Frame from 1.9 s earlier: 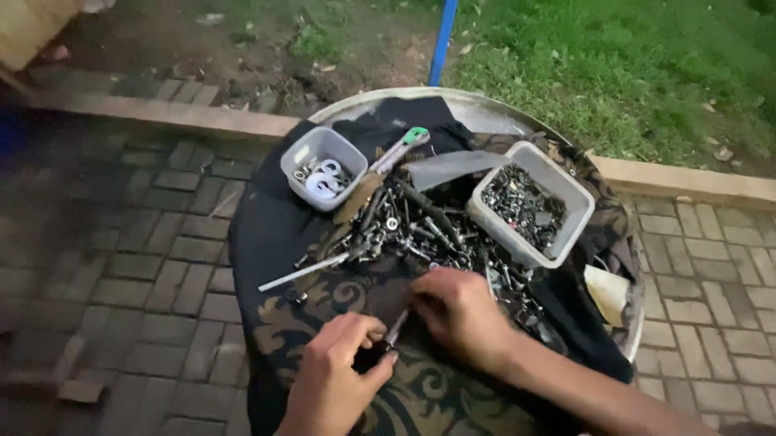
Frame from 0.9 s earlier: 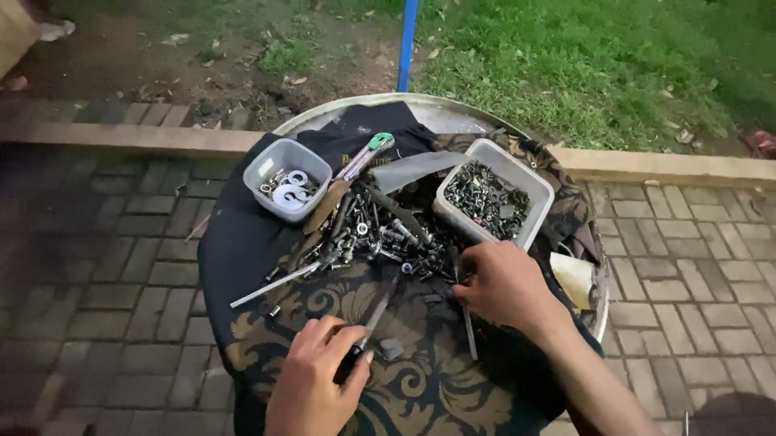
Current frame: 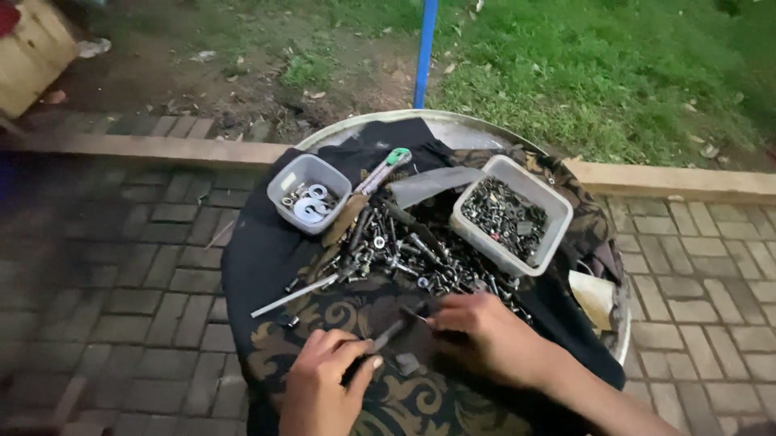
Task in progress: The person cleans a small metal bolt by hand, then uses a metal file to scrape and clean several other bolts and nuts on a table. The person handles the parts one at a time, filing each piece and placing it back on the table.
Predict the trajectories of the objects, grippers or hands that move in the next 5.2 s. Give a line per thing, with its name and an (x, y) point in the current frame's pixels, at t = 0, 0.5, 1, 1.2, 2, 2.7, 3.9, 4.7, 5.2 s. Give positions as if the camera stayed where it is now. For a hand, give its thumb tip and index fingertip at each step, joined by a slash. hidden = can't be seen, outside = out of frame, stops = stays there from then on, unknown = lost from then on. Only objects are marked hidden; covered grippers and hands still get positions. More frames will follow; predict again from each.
long dark metal bolt: (384, 337) (393, 332) (396, 339) (395, 342) (390, 297) (373, 285) stops
thin metal file: (429, 321) (479, 306) (495, 303) (495, 303) (495, 303) (495, 303) hidden (460, 342) (462, 343)
left hand: (377, 360)/(372, 346) (372, 355)/(364, 352) (373, 363)/(365, 346) (381, 363)/(364, 349) (361, 302)/(359, 293) (376, 252)/(390, 250) (427, 286)/(419, 290) (463, 290)/(467, 283) (454, 290)/(465, 286)
right hand: (424, 348)/(428, 340) (470, 321)/(469, 307) (431, 377)/(430, 296) (444, 342)/(439, 337) (419, 260)/(416, 246) (435, 229)/(431, 195) (480, 327)/(496, 320) (488, 362)/(481, 340) (484, 355)/(473, 338)

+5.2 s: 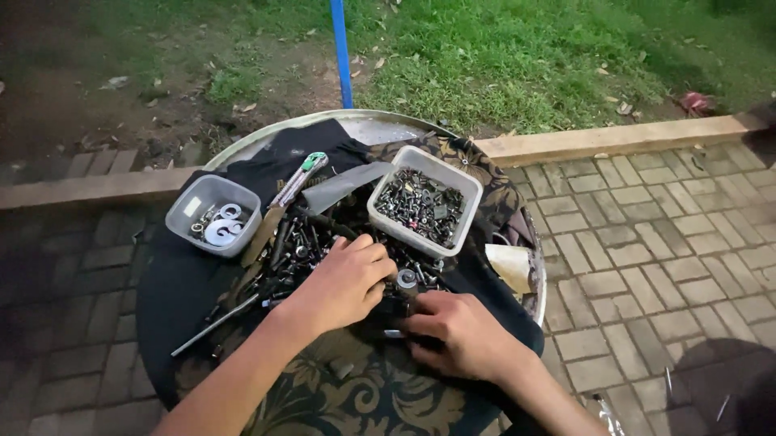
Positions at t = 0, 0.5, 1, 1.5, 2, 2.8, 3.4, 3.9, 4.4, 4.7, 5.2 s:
thin metal file: (399, 334) hidden hidden hidden (404, 319) stops
small metal bolt with nut: hidden (403, 320) (401, 310) (399, 294) (383, 284) (372, 284) stops
left hand: (380, 285)/(390, 278) (402, 331)/(402, 318) (400, 320)/(393, 312) (398, 304)/(391, 299) (389, 290)/(382, 282) (378, 287)/(388, 270) (378, 291)/(386, 277) stops
right hand: (410, 343)/(398, 329) (406, 340)/(409, 328) (404, 338)/(419, 331) (409, 326)/(423, 324) (408, 325)/(407, 317) stops

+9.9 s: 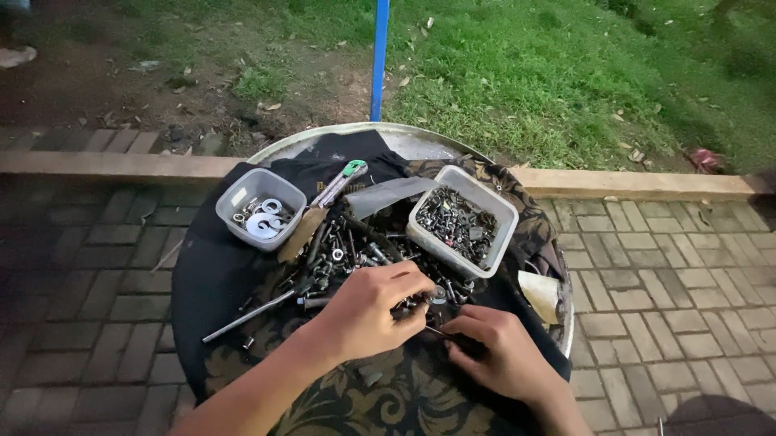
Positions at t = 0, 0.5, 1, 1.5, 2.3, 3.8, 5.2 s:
thin metal file: (439, 332) (438, 332) (452, 326) (446, 339) (471, 348) (467, 357) (469, 361)
small metal bolt with nut: (418, 299) (418, 299) (405, 292) (383, 337) (404, 318) (407, 310) (406, 306)
left hand: (425, 307)/(432, 294) (424, 305)/(429, 295) (416, 300)/(416, 294) (397, 354)/(392, 336) (398, 329)/(401, 315) (396, 315)/(388, 329) (393, 328)/(390, 330)
right hand: (446, 344)/(439, 334) (447, 346)/(440, 334) (461, 344)/(446, 326) (446, 347)/(443, 324) (445, 340)/(448, 334) (443, 357)/(449, 352) (444, 357)/(452, 355)

